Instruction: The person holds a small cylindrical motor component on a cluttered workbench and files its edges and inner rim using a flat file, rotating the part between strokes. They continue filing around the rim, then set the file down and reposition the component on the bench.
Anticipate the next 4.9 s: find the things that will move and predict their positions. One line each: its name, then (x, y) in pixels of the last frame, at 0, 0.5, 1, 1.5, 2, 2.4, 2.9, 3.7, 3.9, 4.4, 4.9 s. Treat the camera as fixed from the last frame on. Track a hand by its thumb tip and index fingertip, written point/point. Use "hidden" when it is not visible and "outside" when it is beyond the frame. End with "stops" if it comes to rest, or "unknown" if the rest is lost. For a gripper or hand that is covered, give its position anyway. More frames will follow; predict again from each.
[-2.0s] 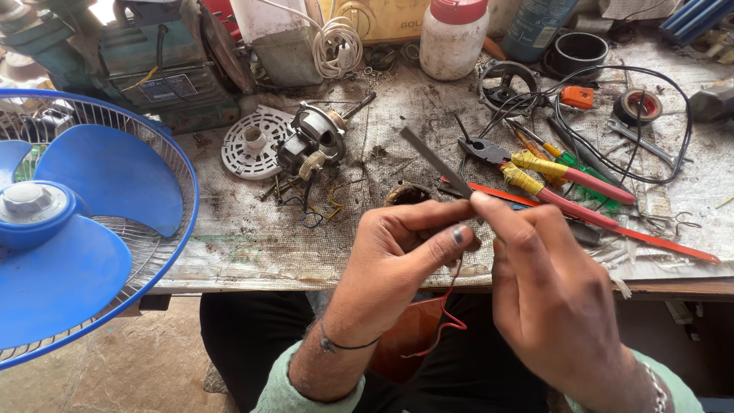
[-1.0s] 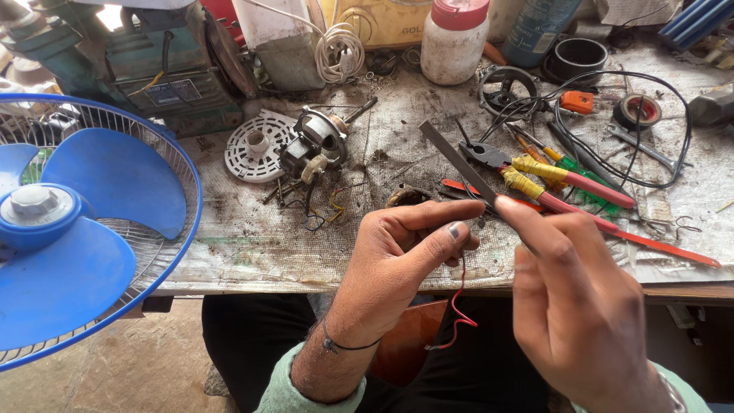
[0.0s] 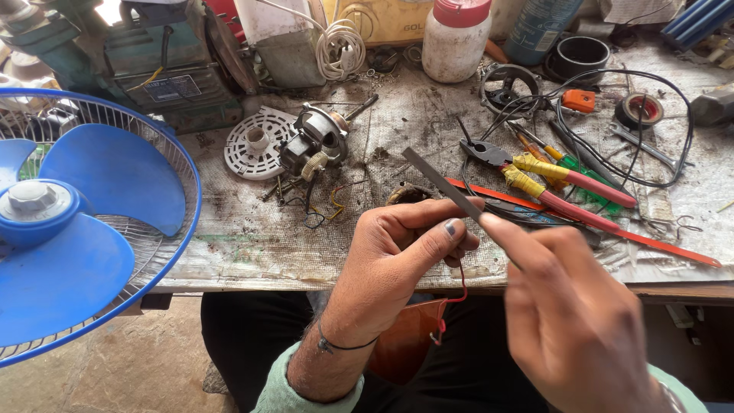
flat metal file: (469, 208) (463, 195) (472, 178) (477, 174) (480, 195) (470, 195) (475, 193) (478, 193) (467, 186) (472, 185) (471, 199)
thin red wire: (463, 294) (462, 295) (464, 296) (460, 290) (455, 282) (450, 279) (454, 280) (456, 286) (461, 292) (453, 285) (451, 283)
left hand: (457, 225)/(477, 204) (458, 232)/(478, 206) (465, 229)/(484, 205) (465, 224)/(485, 203) (451, 217)/(471, 194) (452, 221)/(467, 195) (460, 223)/(473, 198) (460, 224)/(475, 199) (462, 232)/(477, 205) (454, 221)/(471, 196) (448, 218)/(466, 194)
right hand: (514, 266)/(495, 216) (501, 251)/(487, 197) (507, 238)/(497, 185) (507, 231)/(499, 182) (519, 255)/(509, 204) (510, 254)/(496, 200) (513, 247)/(497, 199) (516, 243)/(504, 200) (508, 241)/(495, 196) (514, 234)/(496, 190) (515, 247)/(495, 205)

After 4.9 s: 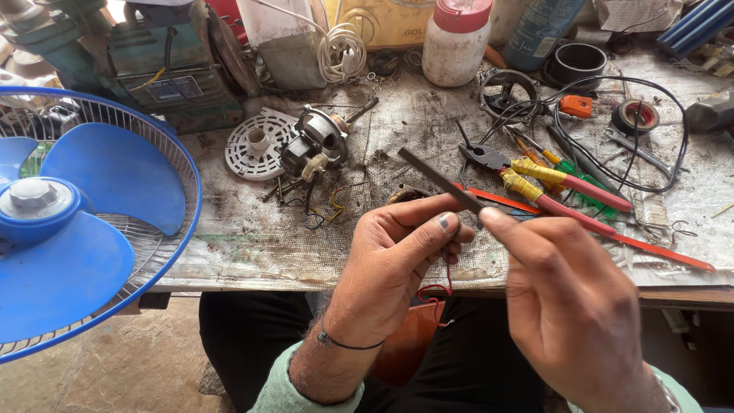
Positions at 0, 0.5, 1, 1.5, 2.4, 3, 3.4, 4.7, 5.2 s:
flat metal file: (469, 202) (483, 191) (469, 200) (471, 193) (492, 178) (476, 188) (454, 200) (472, 183) (453, 203)
thin red wire: (448, 285) (443, 277) (440, 278) (440, 278) (419, 280) (406, 278) (407, 282) (412, 289) (412, 288)
left hand: (447, 220)/(464, 197) (445, 218)/(460, 190) (448, 222)/(462, 195) (449, 225)/(462, 195) (449, 224)/(465, 210) (437, 216)/(448, 187) (439, 220)/(452, 191) (449, 230)/(461, 197) (448, 228)/(461, 203)
right hand: (512, 250)/(492, 208) (521, 242)/(512, 204) (506, 252)/(491, 208) (513, 244)/(495, 200) (530, 238)/(527, 200) (511, 238)/(504, 201) (494, 249)/(480, 212) (511, 235)/(498, 190) (500, 247)/(482, 209)

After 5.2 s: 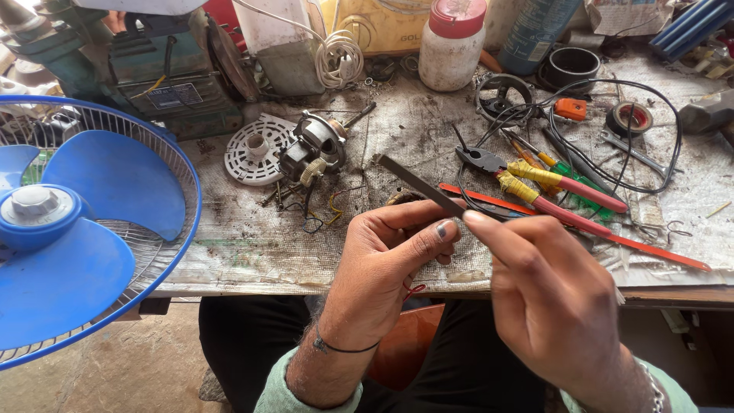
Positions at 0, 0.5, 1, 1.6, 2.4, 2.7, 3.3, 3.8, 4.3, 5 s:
flat metal file: (450, 205) (462, 190) (468, 192) (461, 191) (454, 196) (450, 200) (466, 195) (474, 192) (463, 200) (452, 202)
thin red wire: (411, 290) (412, 287) (411, 277) (420, 280) (422, 280) (419, 284) (420, 282) (423, 280) (429, 276) (427, 285)
left hand: (446, 231)/(458, 206) (449, 233)/(459, 208) (444, 227)/(452, 198) (448, 231)/(455, 200) (454, 237)/(460, 203) (455, 240)/(460, 204) (459, 244)/(460, 205) (453, 240)/(456, 203) (454, 241)/(456, 205) (453, 248)/(455, 208)
right hand: (497, 249)/(478, 211) (508, 239)/(484, 198) (515, 239)/(500, 202) (507, 240)/(488, 200) (497, 244)/(482, 203) (493, 247)/(475, 204) (512, 247)/(496, 202) (519, 245)/(507, 205) (508, 250)/(494, 210) (496, 252)/(477, 205)

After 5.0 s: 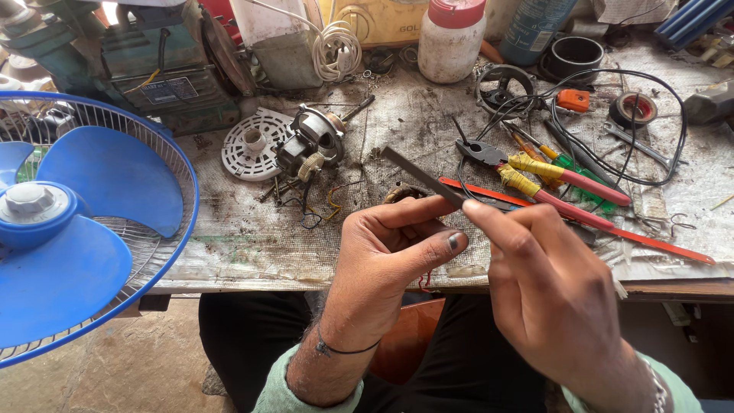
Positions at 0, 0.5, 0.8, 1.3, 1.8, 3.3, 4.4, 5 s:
flat metal file: (452, 196) (471, 191) (481, 186) (449, 206) (442, 205) (452, 212) (461, 202) (447, 208)
thin red wire: (427, 280) (426, 281) (398, 298) (394, 283) (426, 279) (420, 283) (400, 286) (399, 300)
left hand: (453, 243)/(455, 202) (459, 244)/(460, 203) (449, 247)/(451, 205) (440, 235)/(442, 199) (452, 243)/(454, 210) (454, 242)/(458, 211) (449, 236)/(448, 201) (450, 243)/(453, 209)
right hand: (497, 247)/(477, 199) (517, 239)/(504, 198) (528, 241)/(519, 205) (498, 250)/(480, 216) (496, 250)/(472, 210) (504, 259)/(481, 217) (508, 252)/(489, 213) (495, 257)/(474, 212)

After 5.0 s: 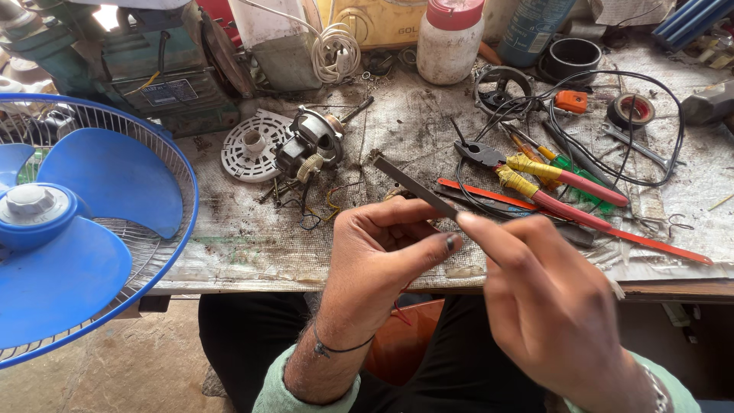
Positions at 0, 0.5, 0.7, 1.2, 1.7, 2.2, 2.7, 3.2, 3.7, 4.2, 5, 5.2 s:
flat metal file: (445, 209) (447, 195) (453, 209) (445, 212) (467, 191) (446, 215) (445, 201) (456, 196) (470, 187) (491, 174) (478, 183) (478, 177)
thin red wire: (398, 301) (398, 303) (398, 291) (398, 303) (400, 293) (400, 297) (412, 300) (418, 298) (408, 308) (432, 263) (471, 285) (448, 298)
left hand: (448, 243)/(452, 210) (447, 248)/(447, 209) (448, 233)/(449, 195) (448, 242)/(449, 201) (452, 248)/(445, 183) (449, 242)/(448, 217) (457, 250)/(459, 214) (458, 252)/(458, 209) (461, 251)/(463, 213) (465, 241)/(439, 198) (477, 266)/(469, 237) (476, 260)/(477, 244)
right hand: (493, 257)/(472, 213) (489, 245)/(471, 198) (501, 259)/(483, 218) (497, 264)/(474, 218) (513, 244)/(500, 204) (497, 263)/(474, 218) (487, 250)/(473, 208) (500, 246)/(485, 207) (513, 240)/(503, 198) (490, 242)/(487, 218) (490, 247)/(489, 236) (494, 247)/(492, 236)

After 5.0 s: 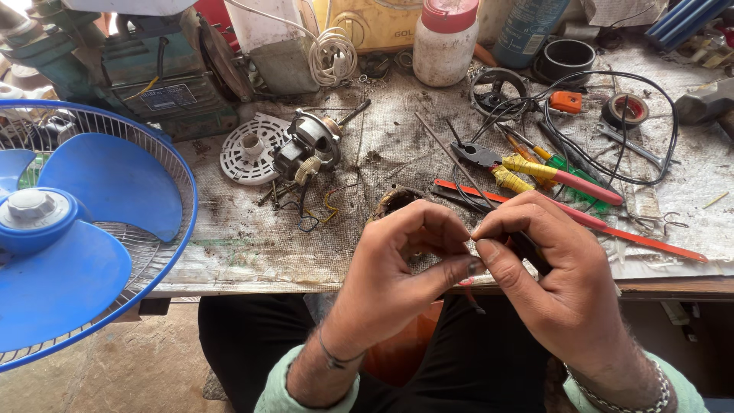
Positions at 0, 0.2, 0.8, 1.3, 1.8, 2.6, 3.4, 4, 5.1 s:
flat metal file: (474, 184) (474, 178) (479, 172) (506, 164) (475, 178) (477, 173) (476, 176) (449, 193) (465, 206)
thin red wire: (468, 285) (446, 298) (430, 302) (426, 309) (424, 317) (428, 331) (422, 281) (424, 277) (428, 285)
left hand: (474, 266)/(465, 237) (472, 260)/(473, 244) (465, 253)/(471, 244) (454, 238)/(463, 239) (457, 243)/(461, 248) (459, 251)/(466, 255) (396, 194)/(423, 178) (407, 201)/(429, 177) (422, 211)/(451, 187)
right hand: (487, 247)/(485, 236) (491, 246)/(488, 236) (495, 248)/(493, 237) (497, 236)/(503, 221) (482, 247)/(486, 231) (487, 251)/(497, 239) (502, 228)/(503, 190) (478, 236)/(467, 195) (507, 260)/(496, 220)

